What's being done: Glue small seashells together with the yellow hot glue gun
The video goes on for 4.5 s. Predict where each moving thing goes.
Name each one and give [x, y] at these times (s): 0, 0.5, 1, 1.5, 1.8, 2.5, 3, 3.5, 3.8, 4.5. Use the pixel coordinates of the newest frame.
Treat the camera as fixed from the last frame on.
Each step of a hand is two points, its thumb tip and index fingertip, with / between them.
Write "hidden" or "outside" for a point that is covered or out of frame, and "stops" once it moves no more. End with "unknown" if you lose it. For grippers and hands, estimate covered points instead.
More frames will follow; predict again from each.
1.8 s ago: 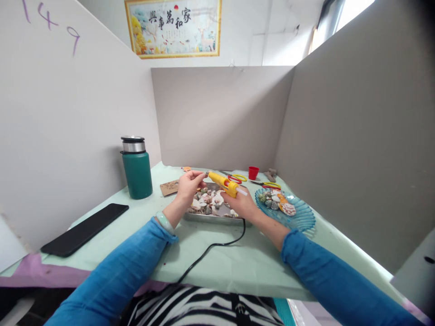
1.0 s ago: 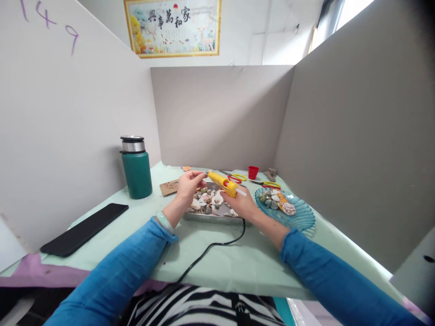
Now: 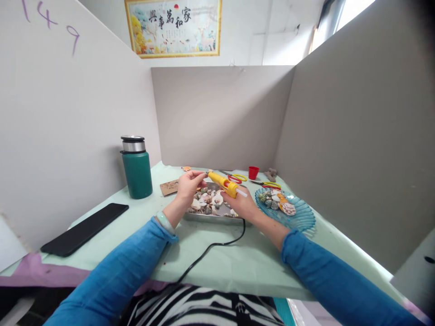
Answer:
yellow hot glue gun: [225, 184] [225, 184] [225, 184] [225, 185] [207, 199] stops
thin craft piece tipped with small seashells: [205, 174] [206, 174] [205, 173] [201, 167] [205, 168] [212, 172] [216, 176] [218, 180] stops
small pale seashell: hidden hidden hidden hidden hidden hidden [224, 190] [226, 180] [227, 180] [217, 184]
left hand: [208, 174]/[204, 175] [207, 173]/[204, 175] [207, 173]/[203, 174] [200, 170]/[197, 171] [203, 171]/[201, 171] [209, 175]/[207, 176] [212, 178]/[209, 179] [213, 179]/[211, 180] [214, 181]/[213, 182] [214, 182]/[214, 183]
right hand: [223, 192]/[224, 193] [224, 192]/[225, 194] [223, 192]/[224, 195] [223, 193]/[223, 191] [215, 199]/[211, 198] [229, 211]/[228, 210] [225, 194]/[225, 192] [227, 182]/[225, 182] [226, 181]/[226, 179] [217, 192]/[216, 190]

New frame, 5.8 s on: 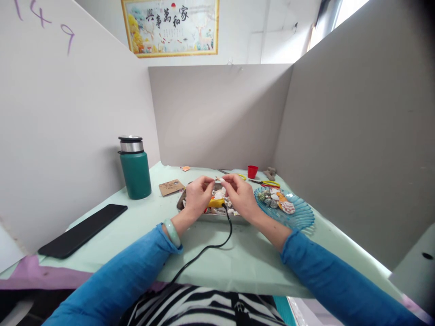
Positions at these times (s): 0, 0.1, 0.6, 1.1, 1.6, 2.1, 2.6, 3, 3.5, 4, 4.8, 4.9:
right hand: [224, 181]/[222, 180] [224, 182]/[222, 181] [227, 185]/[224, 186] [226, 214]/[227, 214] [226, 212]/[227, 213] [224, 209]/[222, 210] [221, 209]/[217, 205] [229, 215]/[226, 211] [228, 213]/[225, 213] [233, 214]/[230, 215] [226, 183]/[227, 182] [226, 180]/[227, 181]

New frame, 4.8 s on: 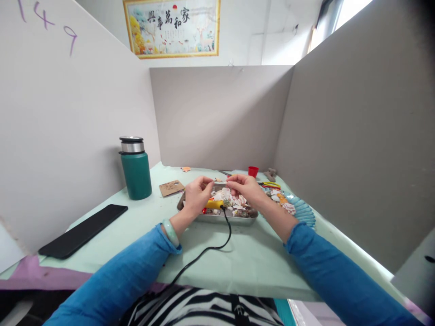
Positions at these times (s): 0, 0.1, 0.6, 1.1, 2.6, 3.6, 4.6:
small pale seashell: [226, 182] [226, 181] [216, 187] [213, 188] hidden hidden hidden
right hand: [226, 183]/[227, 183] [227, 181]/[228, 182] [218, 189]/[216, 190] [215, 188]/[212, 188] [225, 183]/[221, 184] stops

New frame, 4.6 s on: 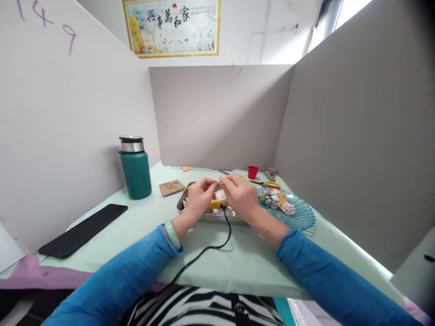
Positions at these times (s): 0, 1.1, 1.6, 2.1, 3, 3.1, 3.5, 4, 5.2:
yellow hot glue gun: [215, 204] [215, 204] [215, 204] [215, 204] [215, 204] [215, 204] [215, 204] [211, 204] [231, 172]
thin craft piece tipped with small seashells: [219, 182] [221, 184] [222, 184] [222, 184] [223, 184] [223, 184] [222, 186] [215, 182] [209, 182]
left hand: [217, 184]/[217, 186] [220, 186]/[219, 185] [222, 186]/[219, 187] [220, 183]/[220, 188] [220, 183]/[221, 186] [220, 185]/[221, 187] [222, 188]/[220, 187] [215, 184]/[212, 182] [210, 180]/[204, 177]
right hand: [224, 184]/[220, 182] [224, 185]/[224, 187] [225, 185]/[224, 187] [225, 184]/[224, 186] [226, 185]/[223, 187] [225, 185]/[223, 188] [225, 186]/[222, 187] [213, 212]/[211, 202] [231, 180]/[234, 184]

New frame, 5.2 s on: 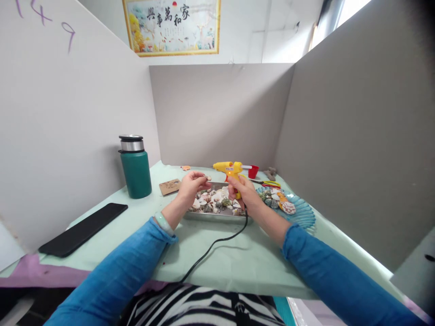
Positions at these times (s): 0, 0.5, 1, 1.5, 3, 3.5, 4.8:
yellow hot glue gun: [230, 169] [229, 173] [226, 178] stops
right hand: [230, 178]/[233, 183] [227, 182]/[228, 187] [223, 185]/[230, 197] [222, 187]/[229, 197] [221, 188]/[228, 196] stops

